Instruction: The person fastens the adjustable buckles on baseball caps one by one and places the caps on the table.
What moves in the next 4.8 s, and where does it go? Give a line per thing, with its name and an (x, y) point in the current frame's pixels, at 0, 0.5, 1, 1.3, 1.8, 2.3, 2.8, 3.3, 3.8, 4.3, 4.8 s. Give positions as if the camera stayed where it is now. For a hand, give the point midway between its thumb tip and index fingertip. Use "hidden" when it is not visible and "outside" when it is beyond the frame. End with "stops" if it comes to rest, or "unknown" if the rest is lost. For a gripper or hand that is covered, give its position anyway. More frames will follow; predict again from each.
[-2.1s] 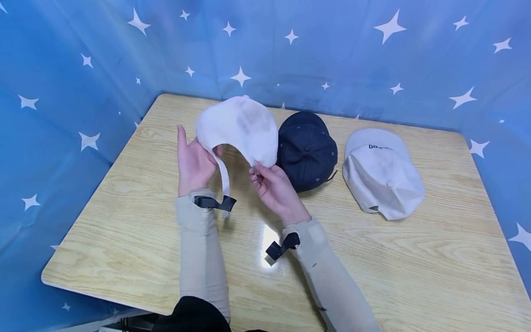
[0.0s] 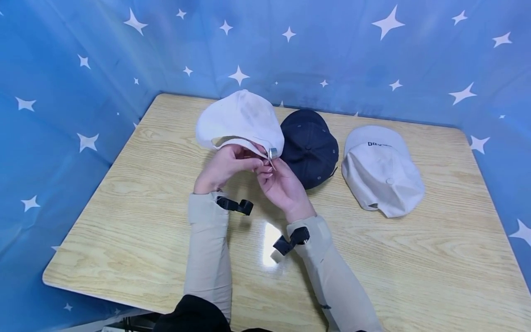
left hand: (269, 158) (264, 154) (249, 147) (252, 147) (263, 147) (266, 145) (267, 145) (272, 147) (274, 149) (267, 149) (261, 142)
right hand: (272, 155) (277, 154) (281, 151) (279, 150) (279, 149) (281, 148) (280, 148) (281, 147) (279, 149) stops

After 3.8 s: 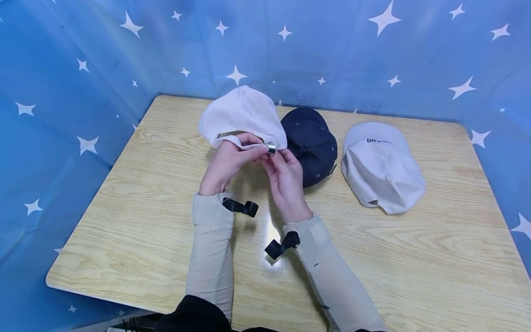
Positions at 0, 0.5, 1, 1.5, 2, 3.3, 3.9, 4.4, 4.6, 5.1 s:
left hand: (271, 148) (264, 149) (258, 141) (229, 128) (267, 150) (257, 142) (255, 141) (258, 144) (258, 141) (255, 141)
right hand: (277, 148) (274, 148) (274, 150) (277, 150) (268, 156) (267, 155) (267, 153) (261, 159) stops

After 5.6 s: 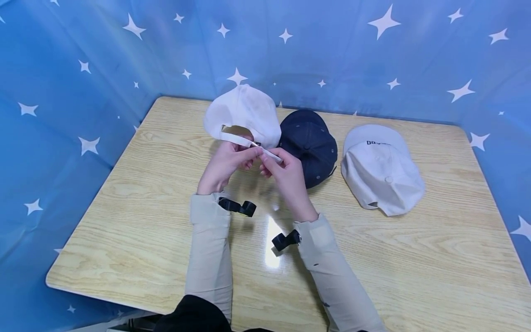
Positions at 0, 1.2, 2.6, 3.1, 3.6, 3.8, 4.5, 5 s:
white baseball cap with black lettering: (243, 113) (241, 113) (239, 113) (239, 114) (242, 115) (244, 114) (238, 125) (238, 133)
left hand: (264, 148) (260, 146) (259, 143) (259, 144) (260, 142) (251, 132) (220, 130) (218, 132)
right hand: (268, 155) (268, 155) (269, 155) (269, 154) (275, 150) (279, 148) (267, 158) (263, 159)

